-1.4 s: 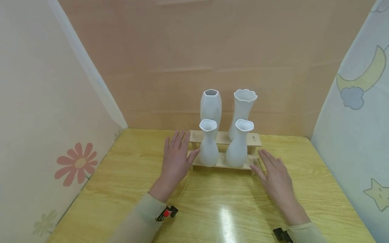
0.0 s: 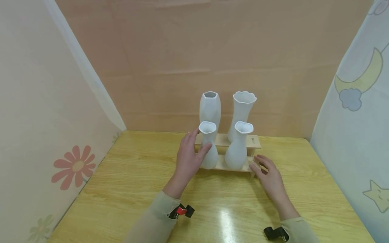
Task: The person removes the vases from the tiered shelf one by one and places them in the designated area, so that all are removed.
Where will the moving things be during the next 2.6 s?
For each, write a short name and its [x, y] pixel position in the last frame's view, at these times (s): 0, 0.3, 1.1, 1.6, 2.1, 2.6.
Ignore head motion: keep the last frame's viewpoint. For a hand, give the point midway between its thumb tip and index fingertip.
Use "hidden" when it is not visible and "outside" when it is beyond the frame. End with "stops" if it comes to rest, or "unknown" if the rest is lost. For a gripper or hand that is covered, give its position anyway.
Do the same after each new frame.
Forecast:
small white narrow-necked vase: [208, 146] [208, 146] [209, 147] [209, 147] [204, 144] [192, 141]
left hand: [209, 137] [211, 137] [213, 141] [213, 142] [208, 138] [195, 133]

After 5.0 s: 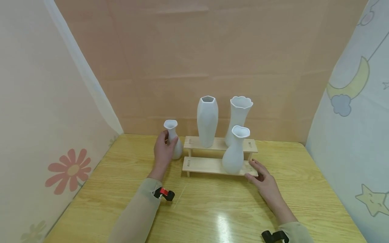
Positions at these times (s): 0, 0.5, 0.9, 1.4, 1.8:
left hand: [176, 135] [174, 134] [175, 134] [167, 130] [167, 127]

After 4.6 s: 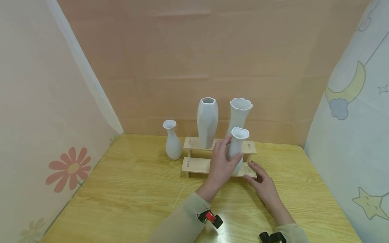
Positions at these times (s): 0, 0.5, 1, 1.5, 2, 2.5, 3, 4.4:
small white narrow-necked vase: [235, 153] [235, 152] [235, 152] [235, 153] [234, 151] [228, 148] [211, 149] [156, 152]
left hand: [241, 146] [242, 148] [242, 148] [242, 148] [241, 147] [235, 144] [217, 146] [158, 148]

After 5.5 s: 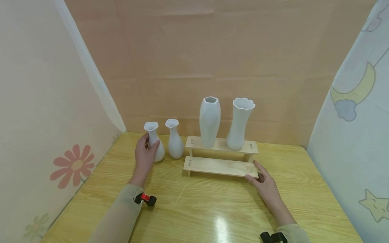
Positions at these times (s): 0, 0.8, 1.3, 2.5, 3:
left hand: [156, 138] [157, 134] [157, 133] [158, 126] [180, 126]

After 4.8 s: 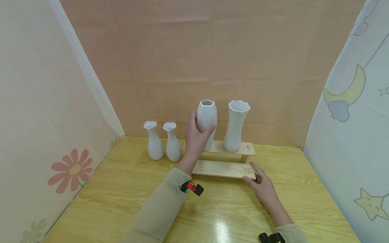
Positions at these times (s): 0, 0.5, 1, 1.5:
tall white faceted vase: [207, 126] [207, 125] [204, 123] [195, 125]
left hand: [209, 117] [210, 117] [207, 115] [198, 118]

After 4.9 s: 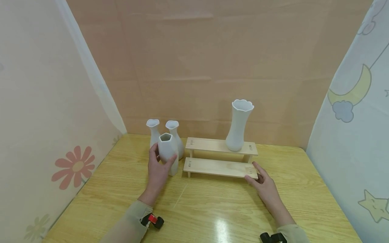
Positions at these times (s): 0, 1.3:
left hand: [170, 150] [159, 137]

